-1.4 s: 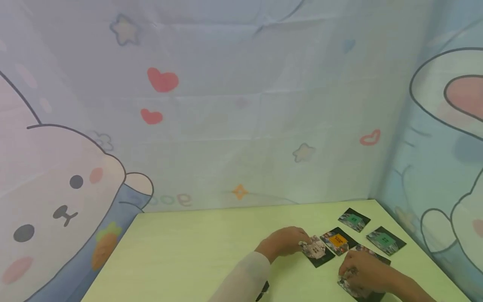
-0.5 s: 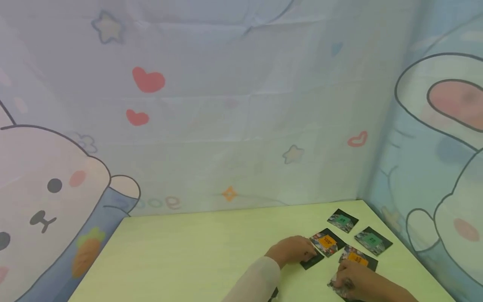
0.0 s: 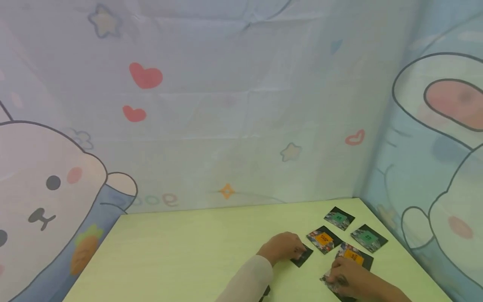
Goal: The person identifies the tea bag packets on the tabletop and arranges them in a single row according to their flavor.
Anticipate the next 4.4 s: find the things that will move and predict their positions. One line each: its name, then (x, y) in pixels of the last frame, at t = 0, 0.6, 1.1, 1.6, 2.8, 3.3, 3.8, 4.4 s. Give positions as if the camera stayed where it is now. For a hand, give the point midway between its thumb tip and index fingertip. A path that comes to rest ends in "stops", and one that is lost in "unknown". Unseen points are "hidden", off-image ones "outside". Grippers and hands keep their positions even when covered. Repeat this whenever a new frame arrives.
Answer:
pale pink tea packet: (297, 253) (274, 250) (256, 247) (240, 245) (192, 243) (174, 246) stops
pale pink tea packet: (342, 285) (323, 279) (306, 269) (306, 269) (306, 269) (306, 268) (293, 264) (268, 256)
left hand: (296, 247) (274, 243) (257, 240) (241, 237) (197, 236) (181, 238) stops
right hand: (324, 279) (304, 270) (288, 262) (288, 262) (288, 261) (288, 261) (275, 257) (253, 248)

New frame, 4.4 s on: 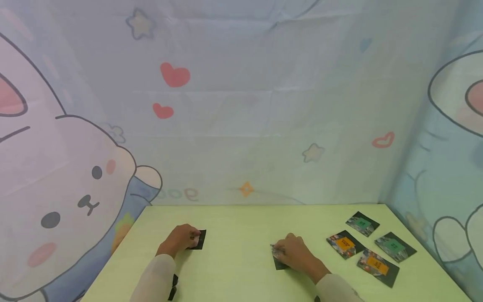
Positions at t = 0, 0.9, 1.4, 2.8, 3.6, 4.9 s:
pale pink tea packet: (285, 256) (250, 243) (234, 242) (224, 241) stops
right hand: (270, 247) (237, 234) (224, 232) (244, 223) (292, 230) (328, 240)

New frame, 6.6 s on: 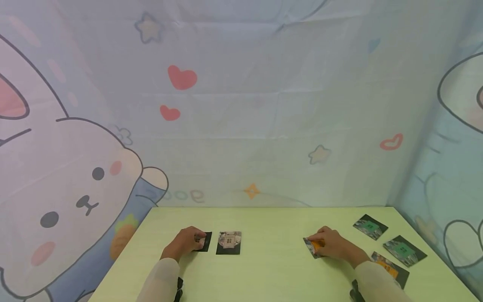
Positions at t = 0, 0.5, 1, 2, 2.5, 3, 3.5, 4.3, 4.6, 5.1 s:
orange tea packet: (320, 245) (305, 245) (289, 244) (265, 242) (260, 242) stops
right hand: (304, 240) (291, 239) (275, 239) (253, 237) (249, 236) (248, 236) (260, 232) (318, 235) (342, 240) (366, 255)

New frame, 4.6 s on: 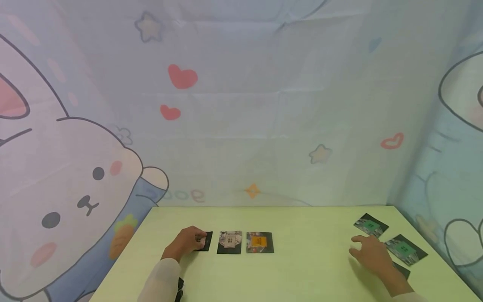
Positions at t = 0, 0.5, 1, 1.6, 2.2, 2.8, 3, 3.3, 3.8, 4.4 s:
orange tea packet: (389, 269) (388, 270) (388, 270) (378, 263) (358, 255) (339, 249) (331, 247) (322, 245) (307, 242) (296, 241)
right hand: (343, 239) (367, 255) (366, 256) (357, 250) (337, 245) (320, 241) (313, 239) (306, 237) (292, 236) (282, 235)

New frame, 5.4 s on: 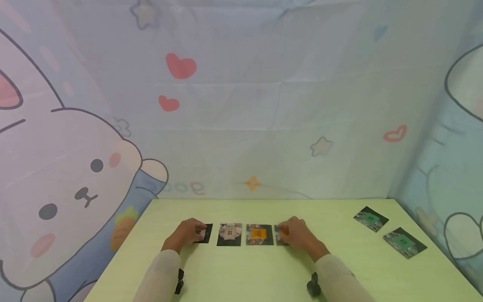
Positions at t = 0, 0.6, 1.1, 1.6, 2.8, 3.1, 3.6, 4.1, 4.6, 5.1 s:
green tea packet: (405, 242) (405, 242) (405, 242) (405, 242) (401, 246) (395, 246) (378, 243) (358, 239) (343, 237) (332, 235)
right hand: (276, 227) (305, 219) (352, 220) (385, 227) (379, 232) (372, 235) (355, 234) (337, 231) (324, 230) (314, 230)

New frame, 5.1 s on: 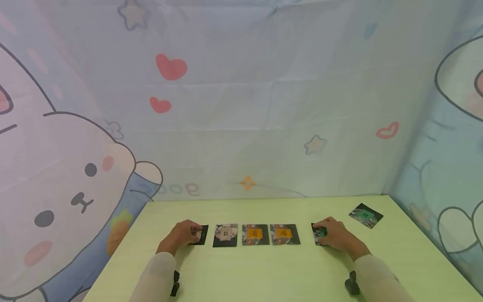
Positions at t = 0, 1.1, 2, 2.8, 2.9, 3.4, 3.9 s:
green tea packet: (328, 233) (316, 233) stops
green tea packet: (366, 216) (366, 216) (366, 216) (366, 215) (365, 217) (364, 221) (360, 225)
right hand: (310, 228) (299, 229) (346, 202) (352, 207) (353, 209) (349, 214) (342, 219)

